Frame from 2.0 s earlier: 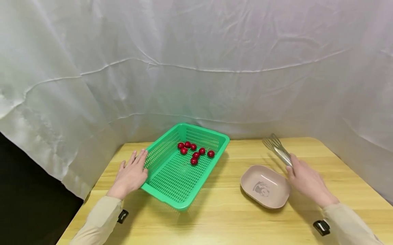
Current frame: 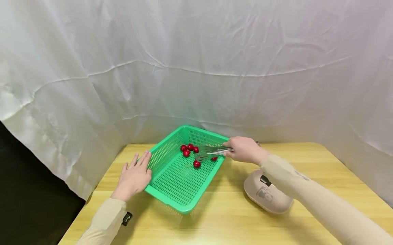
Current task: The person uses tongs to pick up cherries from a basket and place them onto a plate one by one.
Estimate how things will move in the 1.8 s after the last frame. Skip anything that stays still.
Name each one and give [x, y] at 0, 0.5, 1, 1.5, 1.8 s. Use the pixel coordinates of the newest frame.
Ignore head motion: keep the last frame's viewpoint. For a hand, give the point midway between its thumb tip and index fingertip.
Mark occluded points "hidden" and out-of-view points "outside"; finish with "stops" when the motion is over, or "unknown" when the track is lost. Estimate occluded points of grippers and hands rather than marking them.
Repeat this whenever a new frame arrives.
metal tongs: [226, 149] [218, 153] [215, 153] stops
red cherry: [196, 164] [196, 164] [196, 162] [190, 160] [188, 159]
right hand: [224, 150] [215, 154] [212, 155] stops

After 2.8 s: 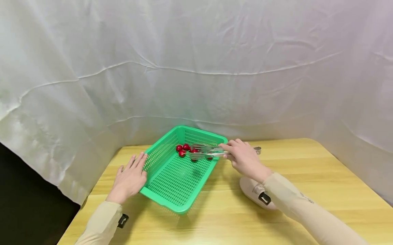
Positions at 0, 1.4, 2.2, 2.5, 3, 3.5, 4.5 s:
metal tongs: [225, 152] [273, 166] [291, 182] [291, 187] [289, 189] [290, 187] [259, 162]
red cherry: [195, 152] [237, 160] [252, 174] [253, 179] [252, 181] [251, 184] [251, 184]
right hand: [222, 150] [270, 166] [286, 181] [286, 184] [284, 187] [284, 185] [255, 161]

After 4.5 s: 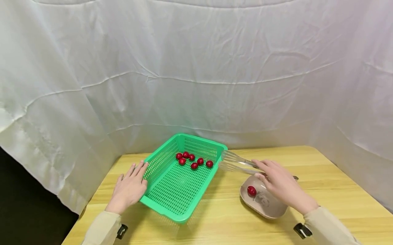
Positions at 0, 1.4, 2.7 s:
metal tongs: [259, 169] [226, 154] [212, 156]
right hand: [255, 168] [222, 154] [209, 158]

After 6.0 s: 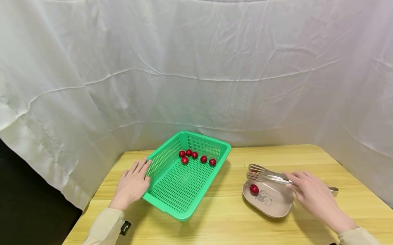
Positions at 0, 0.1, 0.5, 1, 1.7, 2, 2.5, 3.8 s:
metal tongs: [291, 181] [293, 182] [295, 186] [293, 187] [282, 176] [270, 168] [248, 155] [227, 146]
red cherry: [255, 172] [257, 174] [259, 178] [257, 184] stops
right hand: [286, 180] [287, 181] [290, 184] [288, 186] [278, 174] [266, 166] [245, 154] [228, 147]

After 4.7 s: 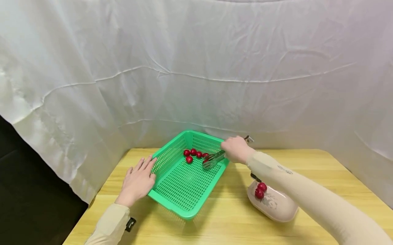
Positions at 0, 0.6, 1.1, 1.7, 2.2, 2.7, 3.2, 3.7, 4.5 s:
metal tongs: [227, 152] [228, 154] [238, 156] [258, 161] [278, 171] [292, 192] [293, 196] [285, 186] [255, 164]
red cherry: [208, 162] [202, 155] [207, 152] [222, 155] [238, 164] [251, 184] [256, 200] stops
right hand: [227, 154] [227, 154] [236, 155] [257, 160] [275, 171] [291, 192] [289, 196] [281, 185] [252, 163]

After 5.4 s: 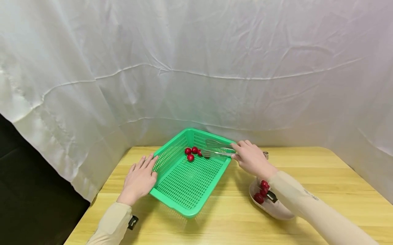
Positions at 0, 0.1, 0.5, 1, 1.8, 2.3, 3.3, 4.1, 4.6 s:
metal tongs: [234, 152] [233, 150] [228, 148] [226, 149] [224, 152] [220, 155] [233, 157] [256, 161] [282, 176]
red cherry: [207, 155] [207, 155] [207, 155] [207, 155] [205, 158] [197, 159] [205, 156] [223, 157] [245, 168]
right hand: [232, 150] [231, 149] [225, 147] [225, 151] [222, 154] [218, 155] [231, 155] [254, 160] [278, 175]

